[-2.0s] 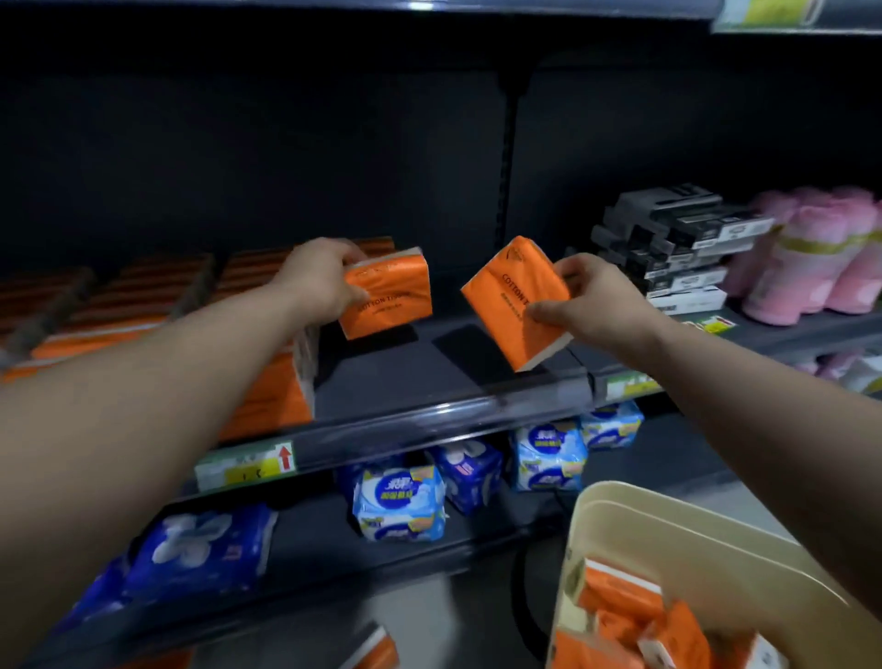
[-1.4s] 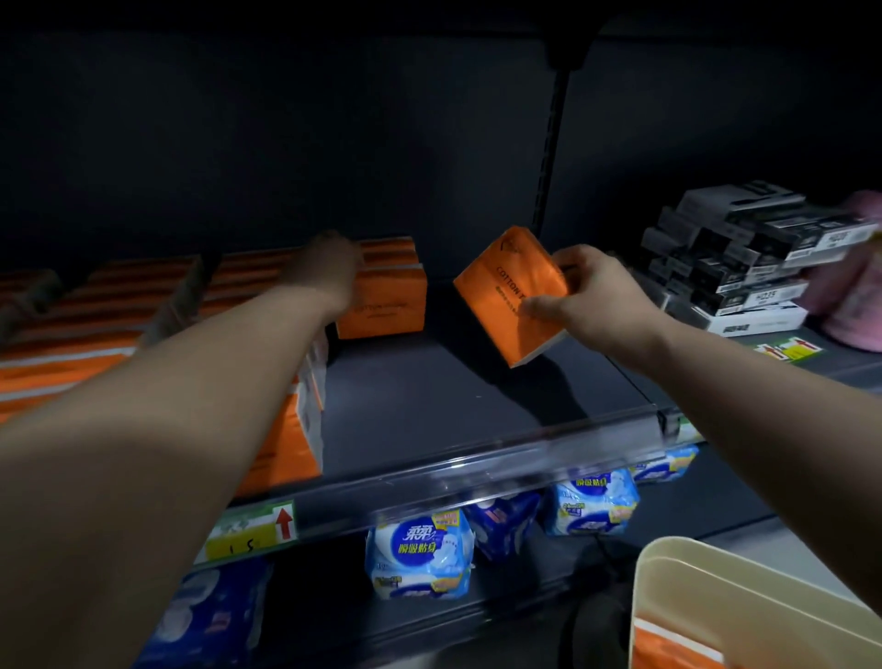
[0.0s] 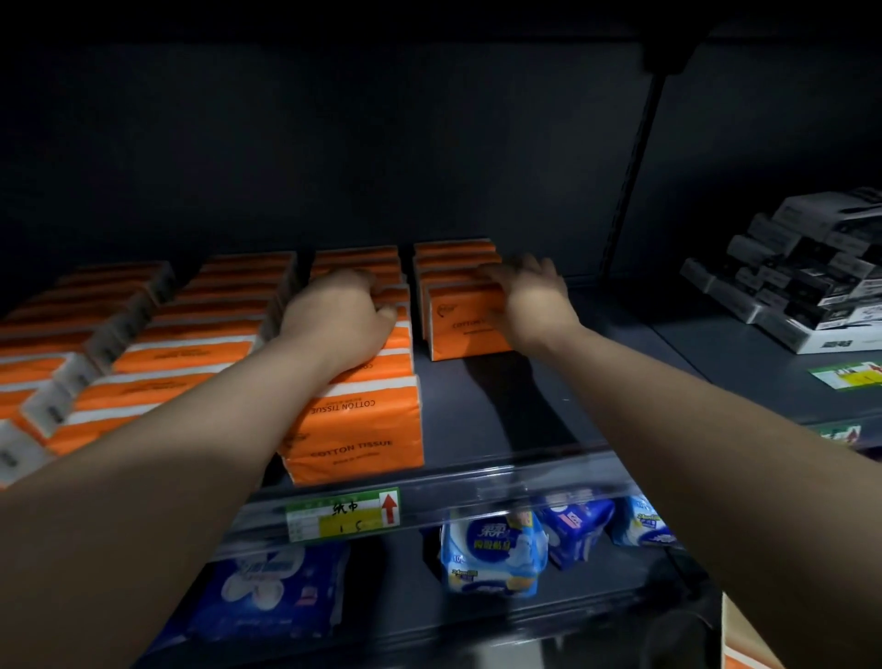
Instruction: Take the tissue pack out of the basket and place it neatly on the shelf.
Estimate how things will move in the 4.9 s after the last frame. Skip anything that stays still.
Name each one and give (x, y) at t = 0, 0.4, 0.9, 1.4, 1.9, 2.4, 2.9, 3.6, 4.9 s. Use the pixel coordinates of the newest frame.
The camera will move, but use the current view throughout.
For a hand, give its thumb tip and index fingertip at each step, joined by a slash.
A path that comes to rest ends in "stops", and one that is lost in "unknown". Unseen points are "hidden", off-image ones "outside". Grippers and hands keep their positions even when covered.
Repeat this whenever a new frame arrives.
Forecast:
orange tissue pack: outside outside outside outside outside outside outside outside (514, 345)
orange tissue pack: outside outside outside outside outside outside outside outside (698, 359)
left hand: (393, 298)/(380, 288) (443, 323)/(427, 312) (813, 607)/(762, 542) outside outside outside outside (738, 636)/(655, 530) (463, 335)/(452, 299)
right hand: (498, 305)/(479, 264) (550, 344)/(543, 288) outside outside outside outside outside outside (681, 320)/(721, 307)

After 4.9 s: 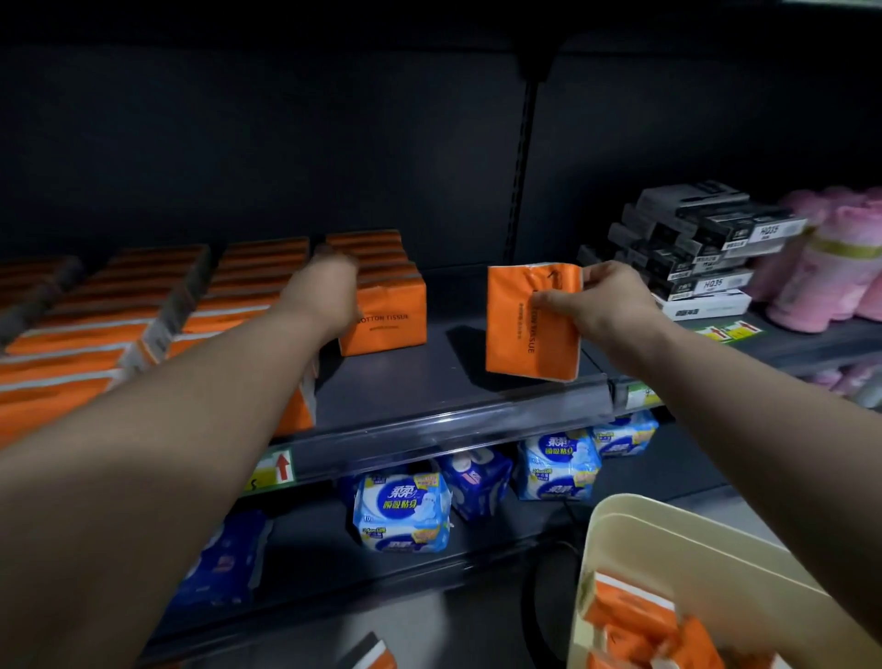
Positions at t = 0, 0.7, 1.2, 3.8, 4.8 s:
orange tissue pack: (533, 321) (429, 323) (369, 335) hidden hidden
orange tissue pack: hidden hidden hidden outside (654, 628)
left hand: (358, 314)/(349, 283) (299, 313)/(278, 292) (284, 317)/(267, 305) outside (645, 610)/(625, 572)
right hand: (528, 291)/(560, 279) (425, 319)/(426, 283) (374, 322)/(355, 289) outside outside

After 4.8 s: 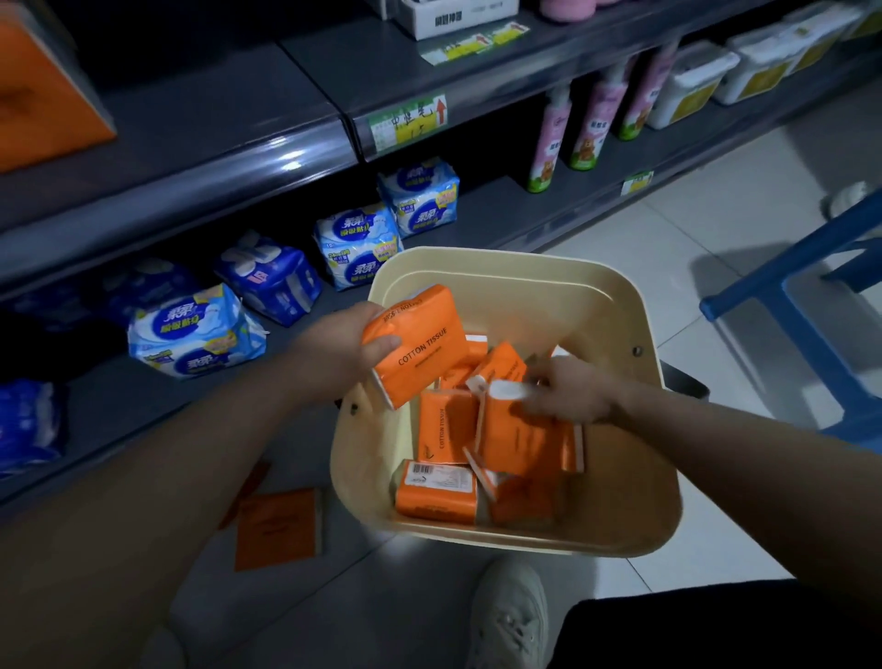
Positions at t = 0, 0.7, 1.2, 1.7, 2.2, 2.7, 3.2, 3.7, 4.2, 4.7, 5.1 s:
orange tissue pack: (416, 345) outside outside outside outside hidden hidden hidden hidden hidden hidden
orange tissue pack: (521, 430) (317, 192) (141, 65) (43, 47) outside outside (5, 144) stops
left hand: (400, 332)/(394, 310) outside outside outside outside outside outside outside outside outside outside
right hand: (514, 405)/(521, 393) (336, 202)/(369, 177) (120, 22)/outside (19, 41)/outside outside outside outside outside outside (43, 8)/(53, 29) outside

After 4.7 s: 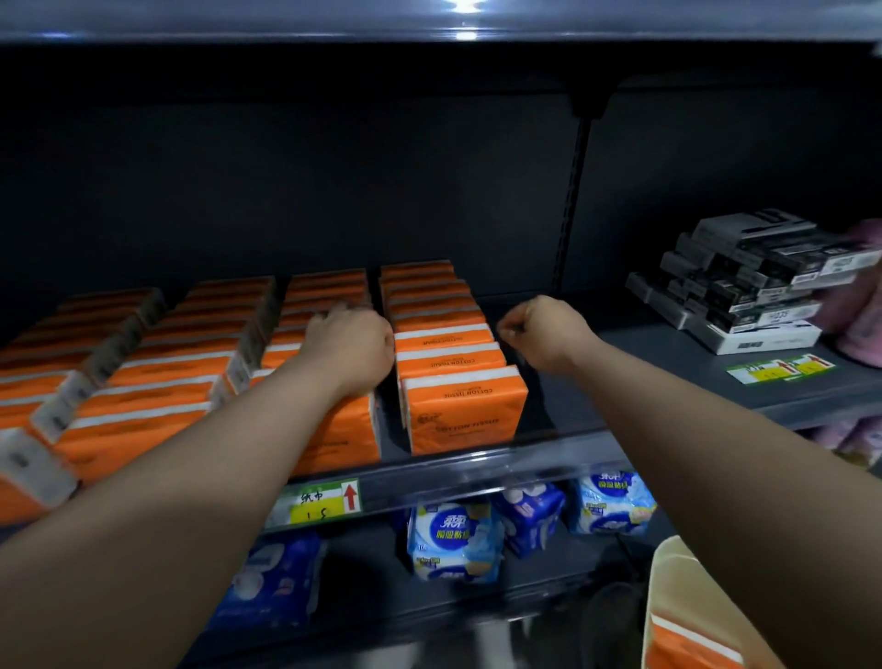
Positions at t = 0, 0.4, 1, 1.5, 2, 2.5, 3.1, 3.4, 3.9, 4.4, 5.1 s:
orange tissue pack: outside outside outside outside outside (722, 614) (702, 585) (682, 524) (567, 283) (519, 288) (495, 285)
orange tissue pack: outside outside outside outside outside outside outside (799, 563) (679, 336) (611, 300) (581, 284)
left hand: (388, 338)/(388, 348) (445, 349)/(438, 332) outside outside outside (731, 636)/(707, 558) (703, 589)/(676, 530) (684, 521)/(650, 466) (555, 278)/(533, 251) (497, 279)/(489, 263) (468, 274)/(467, 262)
right hand: (503, 328)/(495, 334) (584, 360)/(578, 328) outside outside outside outside outside/(798, 655) (842, 537)/(830, 558) (698, 344)/(698, 338) (617, 301)/(626, 302) (597, 297)/(610, 275)

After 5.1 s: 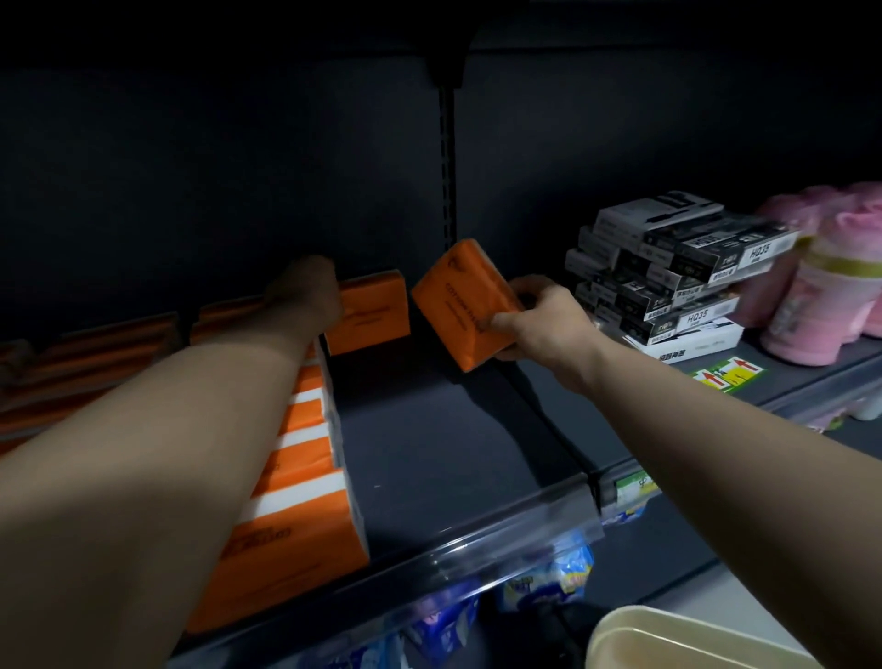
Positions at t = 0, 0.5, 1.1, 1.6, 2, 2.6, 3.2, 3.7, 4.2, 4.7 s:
orange tissue pack: (367, 312) (363, 287) stops
orange tissue pack: (467, 303) (400, 337) (370, 329) (377, 320) stops
left hand: (325, 304)/(326, 287) (301, 308)/(299, 318) (297, 320)/(294, 322) (307, 324)/(312, 325) (414, 414)/(403, 381) outside outside outside outside outside
right hand: (484, 322)/(499, 290) (444, 319)/(411, 288) (417, 306)/(393, 269) (433, 333)/(419, 288) (572, 443)/(559, 363) outside outside outside outside outside

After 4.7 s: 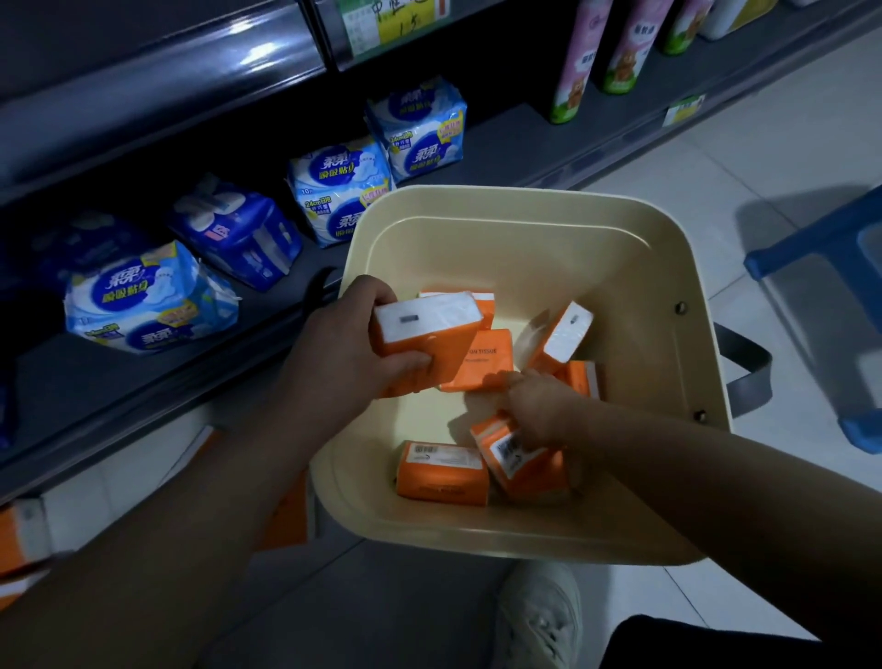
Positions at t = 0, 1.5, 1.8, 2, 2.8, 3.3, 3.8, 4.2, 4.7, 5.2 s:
orange tissue pack: (426, 341) hidden hidden hidden hidden outside hidden hidden hidden hidden
orange tissue pack: (513, 444) (271, 16) (257, 29) (320, 25) outside outside outside outside outside outside
left hand: (431, 361)/(400, 310) outside outside outside outside outside outside outside outside outside
right hand: (515, 435)/(491, 397) outside outside outside outside outside outside outside outside outside

